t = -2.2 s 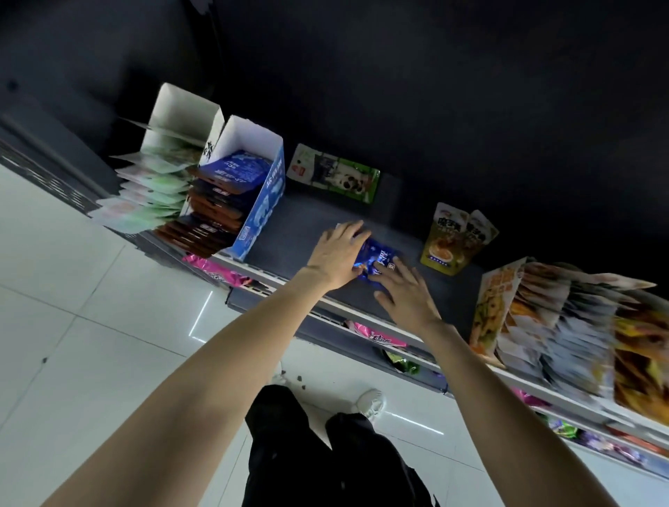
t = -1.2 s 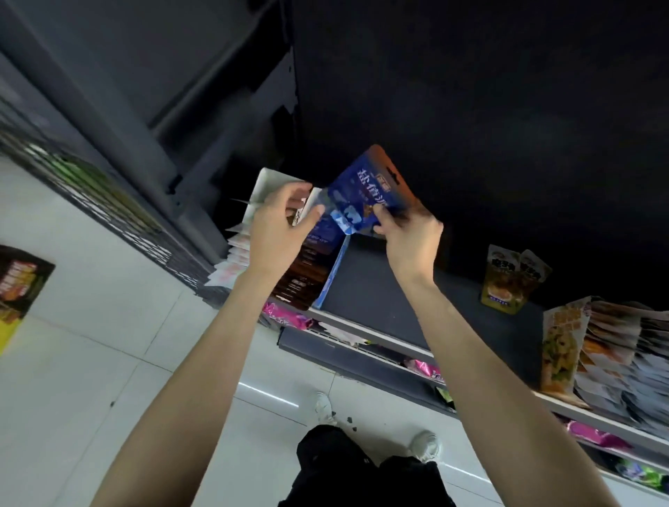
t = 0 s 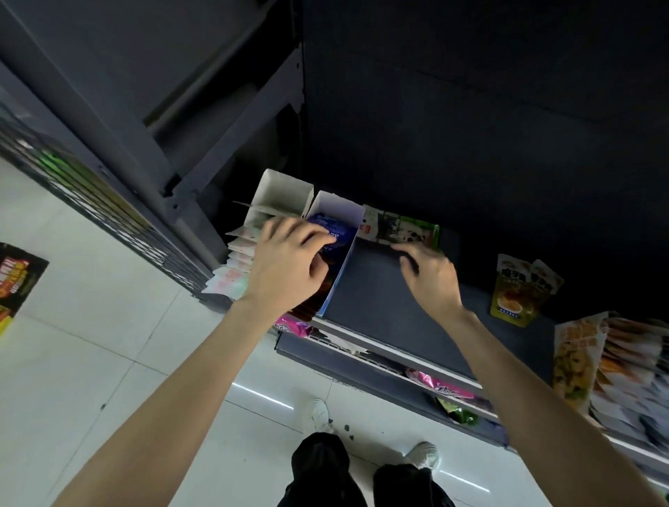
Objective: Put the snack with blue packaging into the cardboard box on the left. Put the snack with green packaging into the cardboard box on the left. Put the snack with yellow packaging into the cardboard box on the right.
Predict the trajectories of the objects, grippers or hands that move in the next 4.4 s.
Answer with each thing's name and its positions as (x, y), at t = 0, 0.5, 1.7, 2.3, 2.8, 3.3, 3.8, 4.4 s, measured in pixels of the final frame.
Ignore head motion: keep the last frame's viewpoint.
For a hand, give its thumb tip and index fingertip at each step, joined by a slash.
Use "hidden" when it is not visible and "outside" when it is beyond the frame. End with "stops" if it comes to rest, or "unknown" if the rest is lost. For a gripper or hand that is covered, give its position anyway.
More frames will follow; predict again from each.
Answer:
green snack packet: (399, 229) (399, 229) (414, 293) (282, 192) (269, 205) (275, 192) (275, 192) hidden
yellow snack packet: (512, 290) (512, 290) (512, 290) (512, 290) (512, 290) (512, 290) (512, 290) (484, 315)
left hand: (318, 253)/(329, 238) (387, 287)/(365, 267) (393, 313)/(390, 292) (249, 240)/(262, 231) (253, 232)/(262, 230) (402, 286)/(417, 271) (478, 311)/(480, 290) (483, 314)/(483, 296)
right hand: (405, 258)/(396, 244) (403, 279)/(407, 257) (436, 311)/(465, 251) (313, 192)/(305, 180) (292, 207)/(282, 204) (437, 321)/(426, 309) (500, 325)/(516, 309) (497, 334)/(503, 329)

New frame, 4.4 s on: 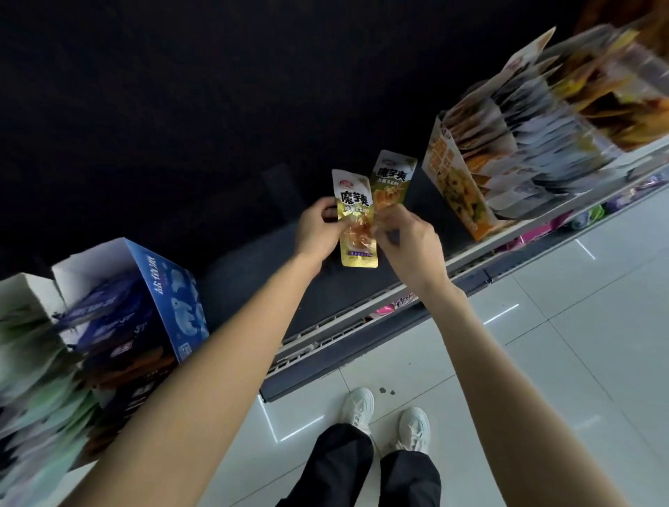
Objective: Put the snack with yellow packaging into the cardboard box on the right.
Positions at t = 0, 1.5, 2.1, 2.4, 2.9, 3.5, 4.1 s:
yellow snack packet: (355, 218) (572, 75) hidden hidden hidden hidden hidden
yellow snack packet: (390, 183) (390, 183) (390, 183) (390, 183) (368, 208) (612, 164) (601, 94)
left hand: (354, 219)/(342, 202) (563, 126)/(541, 80) (556, 108)/(541, 79) (401, 206)/(385, 197) (368, 226)/(348, 215) (540, 174)/(542, 159) (474, 160)/(443, 143)
right hand: (375, 226)/(379, 216) (650, 83)/(615, 84) (600, 103)/(586, 94) (489, 202)/(459, 189) (385, 251)/(372, 218) (666, 154)/outside (654, 103)/(622, 92)

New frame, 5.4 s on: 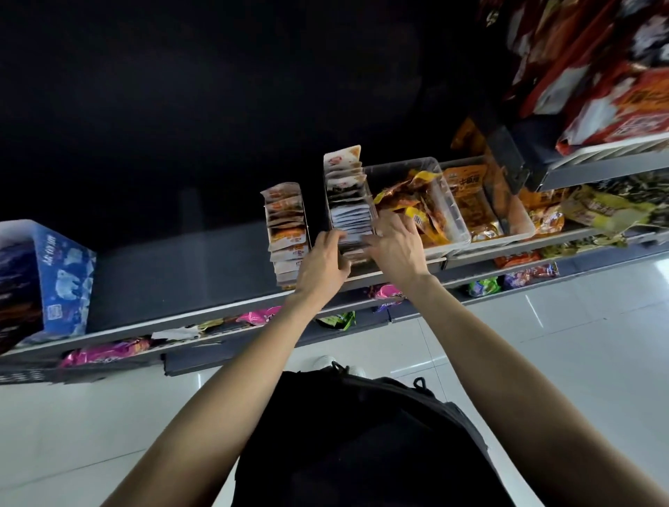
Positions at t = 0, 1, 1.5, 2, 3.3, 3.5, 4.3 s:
cardboard box of yellow snacks: (350, 209) (342, 220) stops
left hand: (348, 260)/(344, 234) (352, 257)/(341, 253) (340, 232)/(345, 213) (334, 200)/(333, 190) (341, 224)/(335, 213) (356, 278)/(351, 240) (338, 238)/(335, 231)
right hand: (373, 255)/(370, 249) (353, 189)/(352, 183) (352, 189)/(350, 177) (348, 192)/(346, 167) (348, 230)/(338, 190) (350, 225)/(338, 189) (364, 275)/(361, 264)

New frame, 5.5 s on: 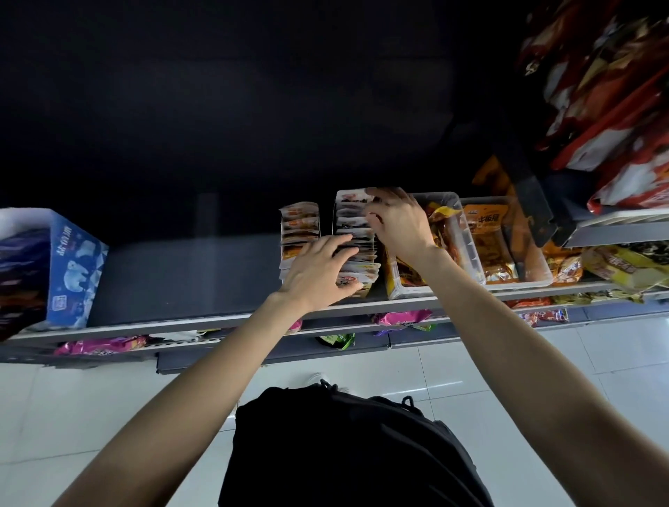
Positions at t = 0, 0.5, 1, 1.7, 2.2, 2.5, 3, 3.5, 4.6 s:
left hand: (361, 277)/(357, 243) (360, 247)/(352, 213) (353, 248)/(353, 224) (355, 230)/(353, 205) (354, 222)/(345, 217) (351, 252)/(339, 223) (352, 257)/(341, 228) (360, 250)/(350, 221) (352, 208)/(344, 196)
right hand: (375, 212)/(367, 211) (380, 205)/(379, 177) (371, 209)/(375, 205) (371, 248)/(372, 220) (364, 256)/(362, 237) (366, 259)/(373, 229) (377, 259)/(388, 230) (360, 249)/(381, 216) (367, 217)/(364, 194)

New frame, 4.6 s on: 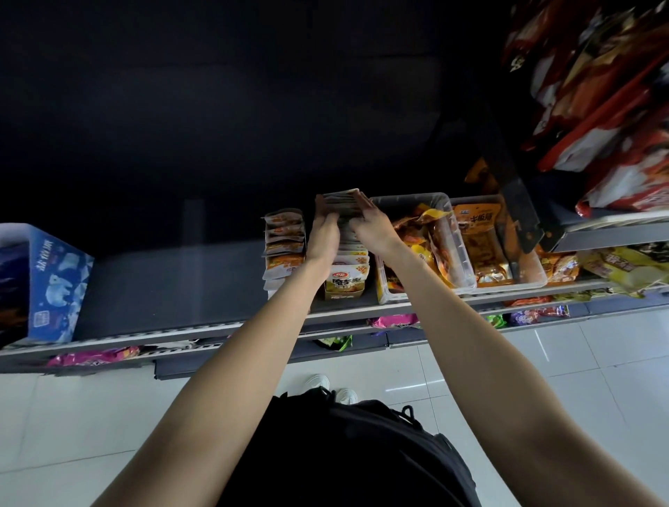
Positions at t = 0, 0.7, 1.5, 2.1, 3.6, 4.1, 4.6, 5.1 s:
left hand: (336, 214)/(329, 201) (345, 234)/(331, 206) (356, 271)/(332, 222) (350, 264)/(328, 219) (272, 256)/(267, 240) (283, 305)/(274, 273) (278, 295)/(280, 269) (260, 247)/(256, 235)
right hand: (351, 222)/(349, 199) (354, 217)/(363, 186) (361, 257)/(371, 210) (365, 247)/(367, 210) (292, 237)/(290, 226) (286, 219)/(288, 211) (288, 229)/(290, 230) (287, 242)/(286, 219)

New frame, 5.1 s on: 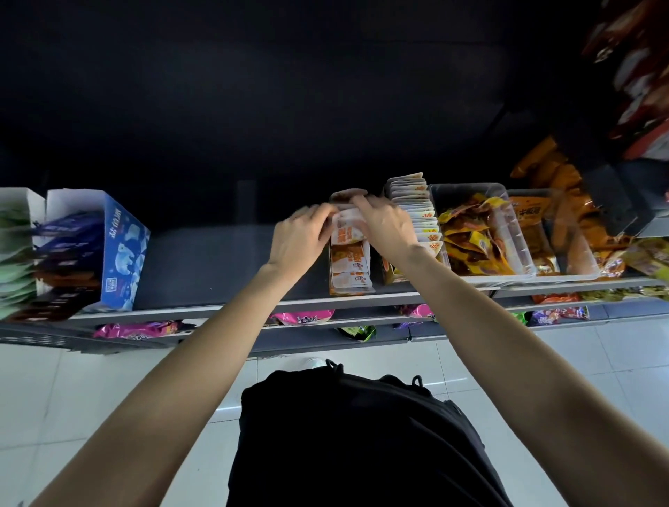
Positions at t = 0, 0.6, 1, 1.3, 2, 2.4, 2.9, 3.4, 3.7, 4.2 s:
left hand: (334, 224)/(330, 211) (333, 260)/(332, 258) (343, 258)/(342, 254) (340, 238)/(338, 242) (340, 246)/(341, 243) (347, 261)/(320, 225) (330, 249)/(327, 230) (339, 248)/(321, 217) (333, 231)/(331, 208) (334, 202)/(327, 194)
right hand: (356, 222)/(355, 198) (358, 218)/(354, 196) (359, 221)/(356, 203) (350, 235)/(350, 212) (354, 237)/(344, 214) (370, 252)/(381, 214) (364, 252)/(364, 228) (357, 246)/(376, 208) (364, 224)/(366, 200) (369, 200)/(363, 196)

